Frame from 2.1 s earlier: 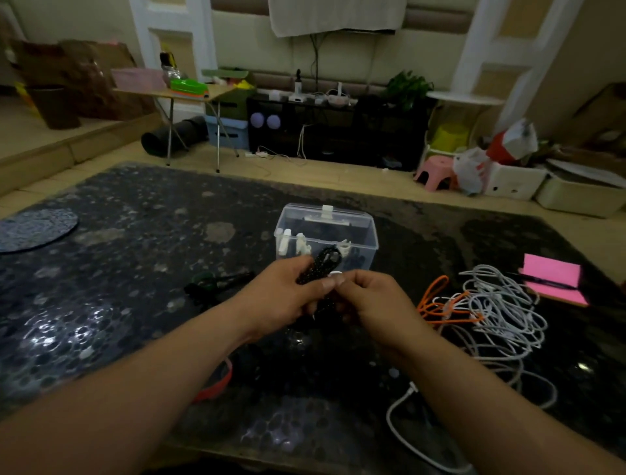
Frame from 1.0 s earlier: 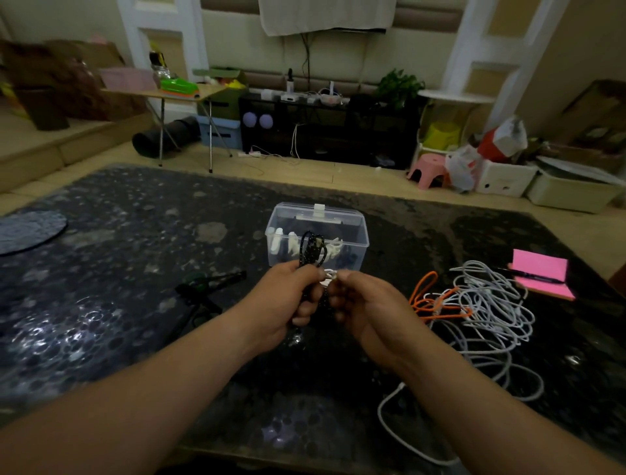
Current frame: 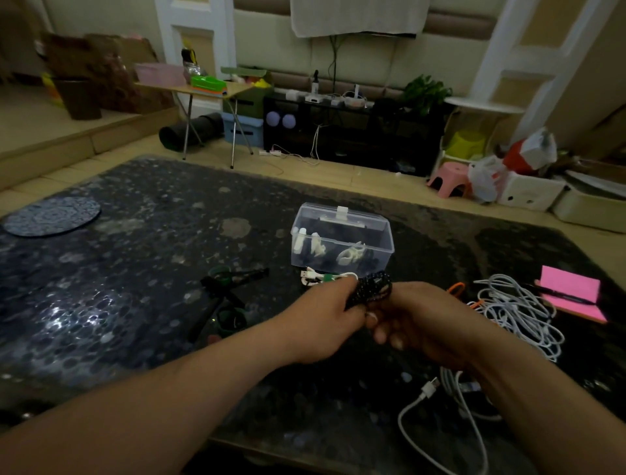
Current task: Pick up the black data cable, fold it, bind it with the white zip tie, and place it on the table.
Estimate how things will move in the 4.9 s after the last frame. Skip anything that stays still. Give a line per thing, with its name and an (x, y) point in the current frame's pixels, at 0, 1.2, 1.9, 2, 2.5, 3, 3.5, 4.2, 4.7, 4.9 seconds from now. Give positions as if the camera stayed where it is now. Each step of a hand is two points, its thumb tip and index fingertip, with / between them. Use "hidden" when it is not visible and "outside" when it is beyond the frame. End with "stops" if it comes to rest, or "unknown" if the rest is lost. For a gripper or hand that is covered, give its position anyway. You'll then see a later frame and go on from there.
black braided data cable: (364, 292) (365, 290) (379, 283) (381, 287) (390, 286) (371, 311) (344, 291) (362, 303) stops
white zip tie: hidden (364, 310) (405, 284) (410, 285) (407, 284) (360, 321) (340, 290) (357, 298) stops
orange data cable: (464, 295) (464, 295) (464, 295) (464, 295) (464, 295) (464, 295) (464, 295) (464, 295) (507, 334) (516, 331)
left hand: (360, 309)/(362, 309) (354, 304)/(344, 298) (383, 272)/(365, 312) (378, 260)/(371, 311) (379, 278)/(370, 306) (358, 294)/(351, 307) (331, 288)/(333, 283) (355, 286)/(352, 268) (441, 367)/(427, 354) (436, 345)/(426, 334)
right hand: (371, 303)/(356, 311) (364, 317)/(358, 321) (385, 284)/(368, 274) (387, 283)/(370, 271) (391, 280)/(371, 267) (346, 325)/(350, 315) (355, 293)/(356, 287) (377, 279)/(369, 274) (487, 309)/(473, 308) (504, 323)/(483, 316)

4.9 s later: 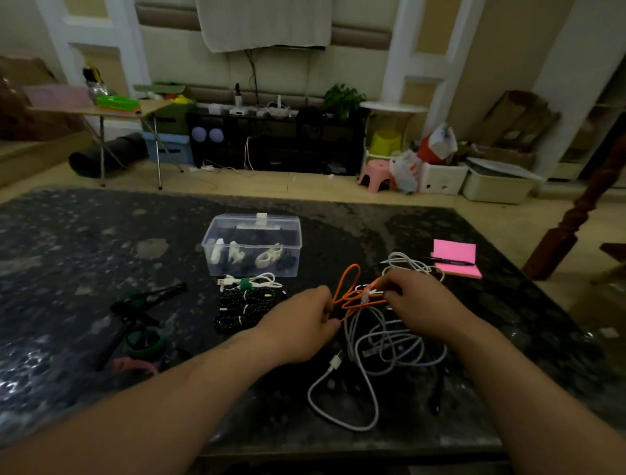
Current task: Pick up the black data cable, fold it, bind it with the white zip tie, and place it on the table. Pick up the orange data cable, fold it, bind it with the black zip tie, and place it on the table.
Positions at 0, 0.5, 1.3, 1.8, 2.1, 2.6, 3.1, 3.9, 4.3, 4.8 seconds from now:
orange data cable: (356, 293) (369, 274) (358, 231) (378, 259) (383, 266) (365, 242) (341, 240) (312, 85) (335, 212) (347, 234)
left hand: (337, 323)/(328, 315) (353, 269)/(356, 278) (310, 224)/(325, 222) (372, 288)/(362, 261) (376, 294)/(376, 270) (296, 205)/(304, 221) (261, 166)/(280, 191) (238, 175)/(260, 194) (251, 195)/(254, 207) (321, 277)/(312, 260)
right hand: (390, 292)/(376, 290) (371, 295)/(361, 278) (361, 257)/(361, 270) (376, 240)/(357, 253) (380, 243)/(364, 251) (377, 288)/(373, 297) (334, 265)/(337, 279) (340, 109)/(346, 124) (356, 248)/(350, 262) (339, 256)/(335, 269)

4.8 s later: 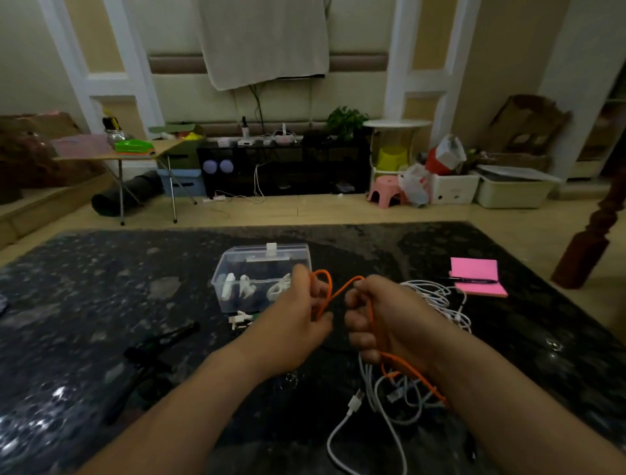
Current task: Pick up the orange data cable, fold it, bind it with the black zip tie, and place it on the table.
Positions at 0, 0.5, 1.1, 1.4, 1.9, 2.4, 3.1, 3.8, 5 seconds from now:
orange data cable: (347, 289) (319, 303) (296, 301) (297, 299) (305, 313) (290, 301) (302, 300) (307, 306) (298, 306)
left hand: (332, 313)/(321, 295) (349, 333)/(361, 316) (284, 256)/(310, 268) (301, 258)/(313, 277) (319, 332)/(301, 323) (293, 276)/(305, 283) (326, 285)/(314, 299) (323, 298)/(332, 303) (314, 291)/(318, 300)
right hand: (349, 290)/(346, 305) (331, 297)/(325, 310) (326, 319)/(323, 305) (300, 375)/(292, 371) (350, 316)/(362, 326) (332, 332)/(331, 333) (343, 303)/(348, 313) (374, 279)/(364, 272) (354, 332)/(347, 288)

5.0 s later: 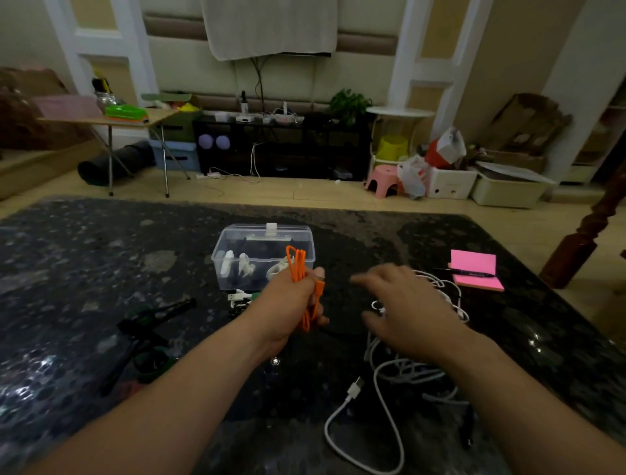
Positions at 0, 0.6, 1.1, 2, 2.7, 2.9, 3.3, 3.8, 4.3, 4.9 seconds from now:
orange data cable: (304, 287) (319, 300) (322, 284) hidden hidden (258, 306) (166, 274) (32, 228) (127, 241) (292, 258)
black zip tie strap: hidden hidden hidden hidden hidden hidden hidden (121, 330) (219, 262) (288, 261)
white data cable: (381, 382) (385, 350) (388, 356) stops
left hand: (321, 272)/(325, 282) (335, 281)/(335, 299) (336, 261)/(340, 289) (330, 328)/(342, 320) (266, 331)/(267, 312) (249, 325)/(246, 332) (206, 312)/(200, 323) (45, 246)/(58, 253) (123, 255)/(138, 263) (293, 273)/(308, 284)
right hand: (358, 316)/(353, 272) (371, 337)/(378, 329) (340, 278)/(338, 295) (316, 294)/(309, 300) (257, 316)/(256, 328) (249, 313)/(250, 327) (201, 291)/(198, 302) (125, 335)/(142, 337) (226, 276)/(216, 280) (300, 264)/(292, 272)

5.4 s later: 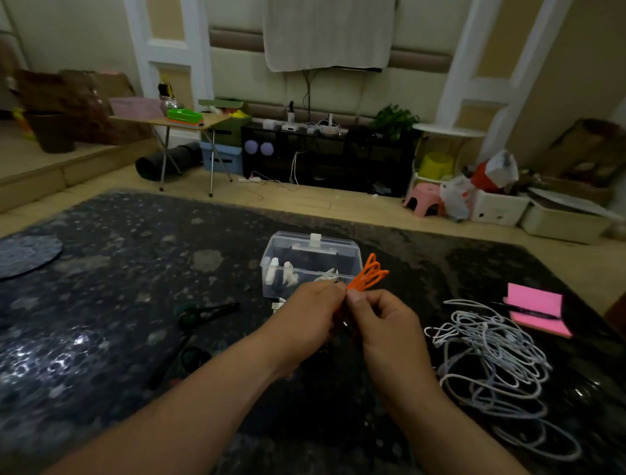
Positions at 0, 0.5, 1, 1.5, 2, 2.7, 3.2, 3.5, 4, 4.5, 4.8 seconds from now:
orange data cable: (360, 281) (345, 279) (367, 281) (357, 290) (352, 286) (361, 294) (345, 301) (343, 297) (306, 307) (302, 315) (311, 316)
black zip tie strap: (345, 297) (339, 287) (355, 291) (349, 294) hidden hidden hidden hidden (306, 304) (293, 313) (300, 316)
left hand: (342, 287)/(344, 310) (336, 275)/(339, 281) (346, 279)/(358, 294) (348, 276)/(361, 301) (342, 273)/(343, 293) (348, 289)/(359, 301) (335, 297)/(341, 319) (336, 296)/(333, 315) (300, 293)/(302, 292) (291, 308)/(300, 304) (291, 311)/(307, 308)
right hand: (352, 291)/(343, 307) (347, 294)/(346, 303) (359, 291)/(359, 298) (361, 299)/(363, 289) (350, 290)/(346, 301) (352, 279)/(348, 290) (337, 275)/(335, 301) (342, 282)/(340, 296) (333, 302)/(337, 301) (330, 314)/(324, 314) (342, 321)/(320, 306)

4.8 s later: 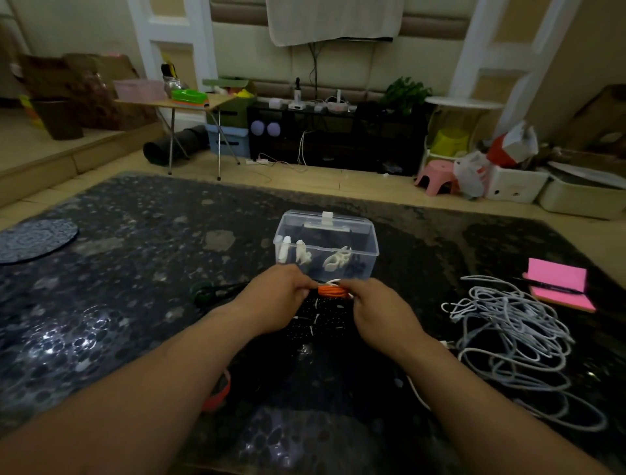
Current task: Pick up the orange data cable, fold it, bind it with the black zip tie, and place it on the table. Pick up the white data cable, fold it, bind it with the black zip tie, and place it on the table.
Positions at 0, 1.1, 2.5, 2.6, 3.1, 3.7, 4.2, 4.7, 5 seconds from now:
orange data cable: (327, 290) (311, 290) (311, 290) (311, 290) (311, 290) (311, 290) (311, 290) (311, 290) hidden
black zip tie strap: (315, 291) hidden (337, 293) hidden hidden hidden hidden hidden hidden
white data cable: (471, 362) (471, 362) (464, 281) (470, 258) (486, 193) (423, 259) (416, 285) (400, 290) (395, 284)
left hand: (305, 288)/(320, 285) (402, 299)/(401, 300) (443, 260)/(454, 276) (424, 224)/(440, 240) (438, 232)/(445, 271) (400, 248)/(413, 247) (401, 273)/(420, 276) (375, 250)/(404, 261) (363, 252)/(375, 267)
right hand: (357, 296)/(333, 283) (556, 282)/(539, 275) (479, 333)/(476, 333) (498, 300)/(504, 318) (587, 204)/(575, 208) (433, 289)/(418, 300) (428, 310)/(424, 305) (406, 289)/(416, 289) (433, 282)/(436, 303)

